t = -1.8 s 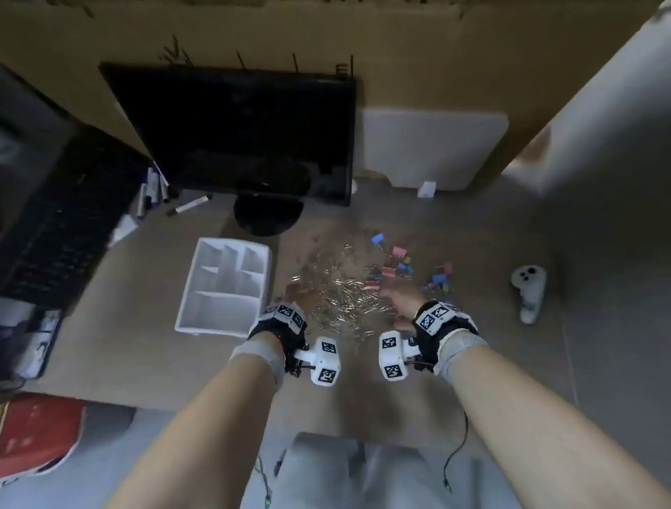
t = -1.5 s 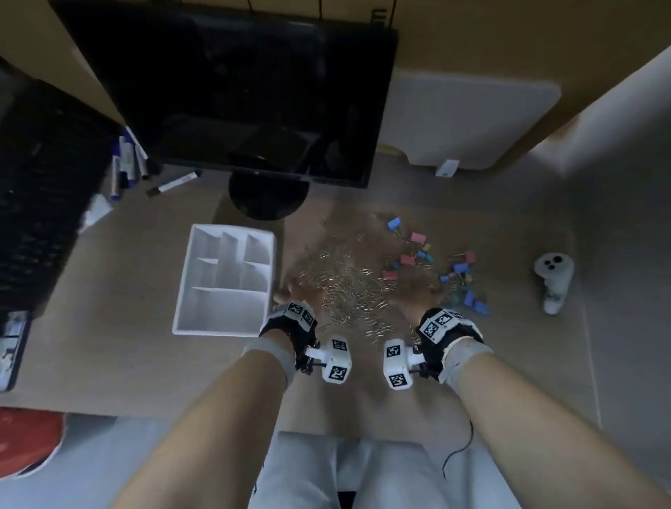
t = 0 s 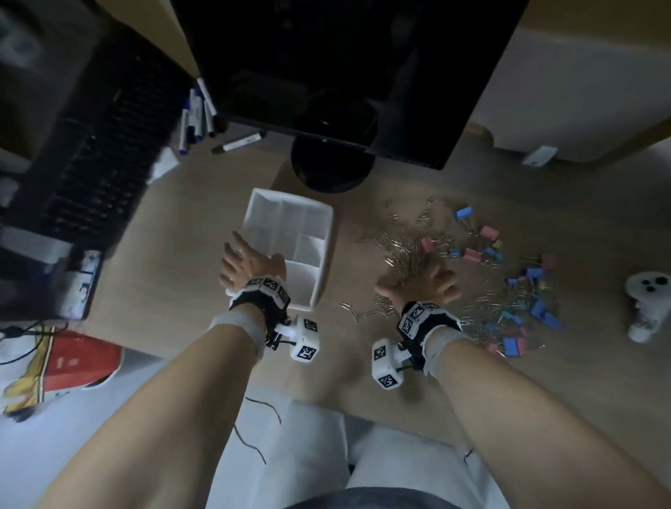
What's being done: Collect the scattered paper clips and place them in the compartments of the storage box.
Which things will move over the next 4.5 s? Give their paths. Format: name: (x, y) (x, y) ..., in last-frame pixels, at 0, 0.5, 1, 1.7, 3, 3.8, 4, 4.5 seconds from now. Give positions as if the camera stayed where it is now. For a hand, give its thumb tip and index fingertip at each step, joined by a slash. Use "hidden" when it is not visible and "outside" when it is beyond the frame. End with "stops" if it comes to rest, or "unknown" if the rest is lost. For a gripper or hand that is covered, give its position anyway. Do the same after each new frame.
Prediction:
white compartment storage box: (286, 247) (317, 248) (329, 251) (331, 249) (315, 242) (322, 244) stops
bunch of silver paper clips: (404, 260) (400, 260) (411, 282) (329, 273) (311, 278) stops
left hand: (274, 260)/(232, 235) (284, 261)/(271, 241) (306, 262)/(289, 247) (292, 265)/(287, 259) (273, 259)/(268, 244) (281, 269)/(275, 247) (283, 273)/(276, 248) (280, 272)/(273, 257)
right hand: (379, 286)/(436, 264) (394, 284)/(413, 261) (408, 285)/(420, 277) (313, 290)/(319, 274) (394, 265)/(396, 249) (410, 297)/(432, 289) (429, 318)/(462, 343) (388, 289)/(438, 286)

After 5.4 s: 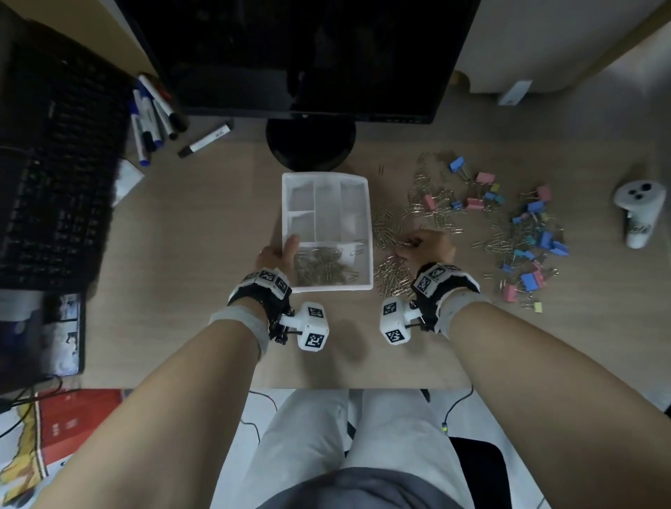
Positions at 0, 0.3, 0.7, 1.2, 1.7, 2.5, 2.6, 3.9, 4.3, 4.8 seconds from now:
white compartment storage box: (327, 231) (328, 230) (325, 231) (326, 230) (321, 231) (320, 231) (321, 231) (318, 233) (309, 235) (304, 230)
left hand: (297, 232)/(285, 258) (297, 235)/(285, 260) (293, 243)/(280, 254) (292, 239)/(274, 245) (284, 234)/(270, 248) (285, 238)/(269, 249) (287, 248)/(269, 246) (282, 250)/(274, 248) (272, 240)/(260, 253) (266, 240)/(257, 251)
right hand: (394, 250)/(400, 240) (348, 260)/(351, 248) (368, 250)/(363, 247) (395, 261)/(425, 266) (367, 285)/(405, 247) (393, 266)/(393, 253) (382, 265)/(382, 253) (387, 282)/(394, 290) (375, 266)/(377, 260) (358, 263)/(406, 213)

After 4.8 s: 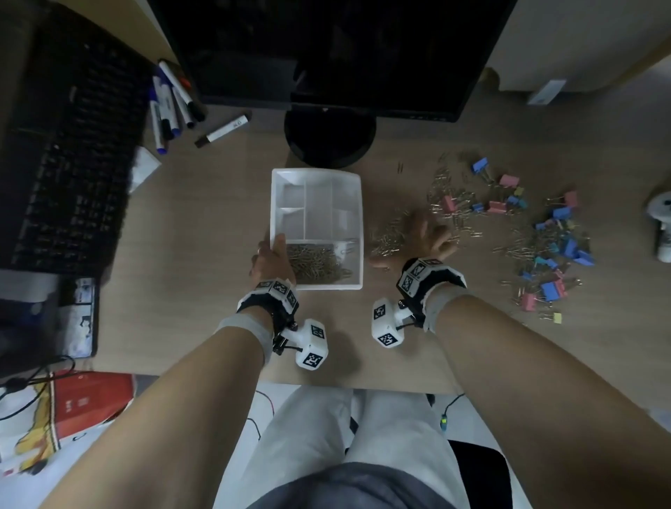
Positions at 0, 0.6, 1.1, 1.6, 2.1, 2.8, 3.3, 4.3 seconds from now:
white compartment storage box: (318, 228) (316, 229) (319, 230) (315, 226) (306, 217) (312, 226) (315, 227) (312, 218)
left hand: (279, 236)/(269, 246) (279, 236)/(273, 251) (281, 239)/(270, 248) (282, 263)/(273, 231) (266, 224)/(259, 238) (276, 233)/(270, 249) (276, 237)/(267, 245) (276, 231)/(265, 236)
right hand: (371, 264)/(423, 215) (384, 252)/(389, 245) (350, 260)/(356, 254) (388, 223)/(390, 219) (357, 240)/(380, 204) (394, 252)/(389, 245) (325, 257)/(327, 246) (392, 207)/(391, 186)

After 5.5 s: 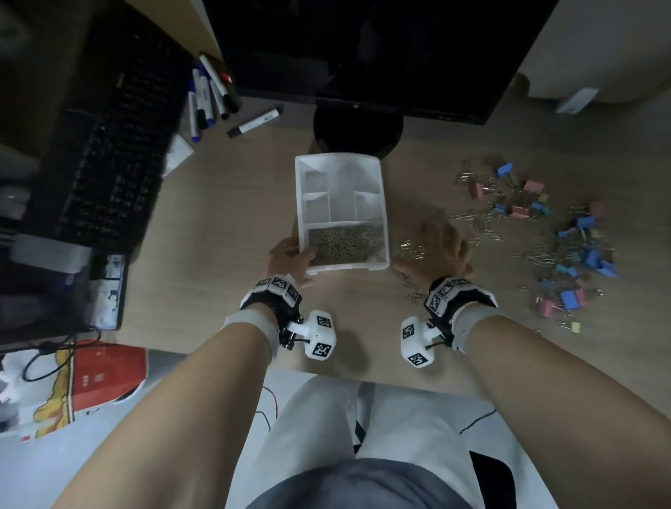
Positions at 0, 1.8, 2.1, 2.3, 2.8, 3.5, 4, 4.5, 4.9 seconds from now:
white compartment storage box: (342, 212) (345, 215) (342, 215) (342, 216) (335, 222) (342, 228) (315, 223) (350, 230) (373, 233)
left hand: (316, 248)/(305, 242) (313, 255)/(303, 246) (307, 252)/(297, 244) (310, 251)/(300, 241) (298, 252)/(290, 239) (308, 262)/(300, 256) (275, 251)/(276, 250) (314, 266)/(302, 262) (338, 268)/(330, 270)
right hand: (394, 263)/(425, 230) (428, 298)/(452, 292) (416, 253)/(438, 253) (412, 286)/(466, 252) (397, 265)/(405, 249) (371, 258)/(369, 246) (393, 241)/(395, 217) (440, 255)/(433, 229) (447, 254)/(446, 227)

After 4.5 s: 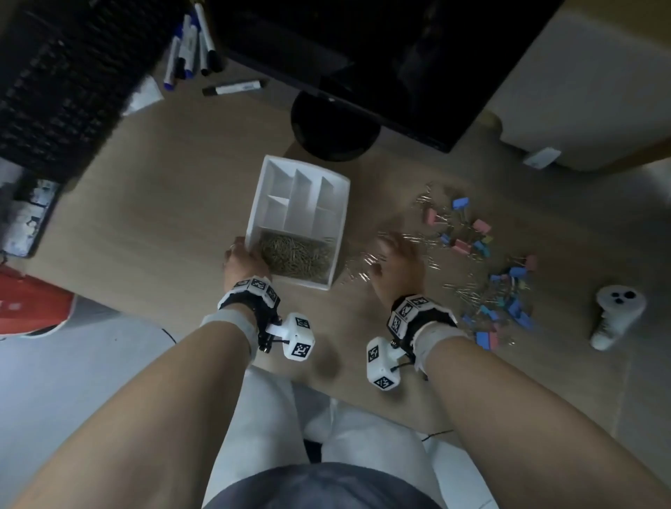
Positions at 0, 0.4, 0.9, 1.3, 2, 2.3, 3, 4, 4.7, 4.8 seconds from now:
white compartment storage box: (299, 220) (320, 230) (309, 225) (303, 220) (311, 227) (304, 225) (304, 218) (303, 224) (295, 214) (293, 216)
left hand: (252, 246)/(243, 240) (275, 254)/(268, 254) (262, 242)/(259, 246) (254, 232)/(249, 231) (269, 230)/(263, 245) (257, 227)/(252, 241) (259, 226)/(252, 239) (260, 234)/(253, 241) (251, 220)/(243, 230) (252, 220)/(242, 232)
right hand: (377, 268)/(379, 241) (385, 268)/(392, 243) (360, 271)/(399, 245) (368, 268)/(370, 252) (323, 262)/(326, 253) (361, 234)/(364, 222) (359, 258)/(375, 242) (352, 251)/(349, 245) (357, 256)/(373, 232) (347, 266)/(354, 243)

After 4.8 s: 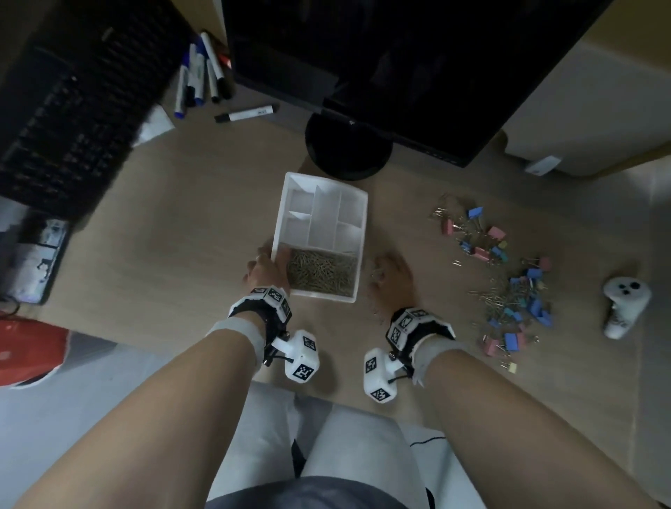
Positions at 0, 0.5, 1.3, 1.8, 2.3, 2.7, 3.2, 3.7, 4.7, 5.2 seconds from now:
white compartment storage box: (320, 236) (316, 237) (316, 236) (316, 236) (316, 236) (315, 235) (315, 237) (315, 236) (305, 240) (305, 240)
left hand: (282, 244)/(268, 256) (277, 243)/(260, 254) (278, 239)/(264, 254) (279, 241)/(261, 251) (279, 239)/(261, 246) (279, 239)/(263, 249) (278, 238)/(261, 250) (277, 238)/(260, 246) (265, 242)/(248, 246) (264, 240)/(248, 253)
right hand: (375, 282)/(378, 258) (369, 282)/(375, 271) (379, 285)/(373, 275) (324, 271)/(326, 258) (356, 296)/(409, 305) (366, 284)/(371, 292) (362, 280)/(363, 284) (368, 261)/(370, 252) (347, 300)/(347, 291) (346, 291)/(346, 290)

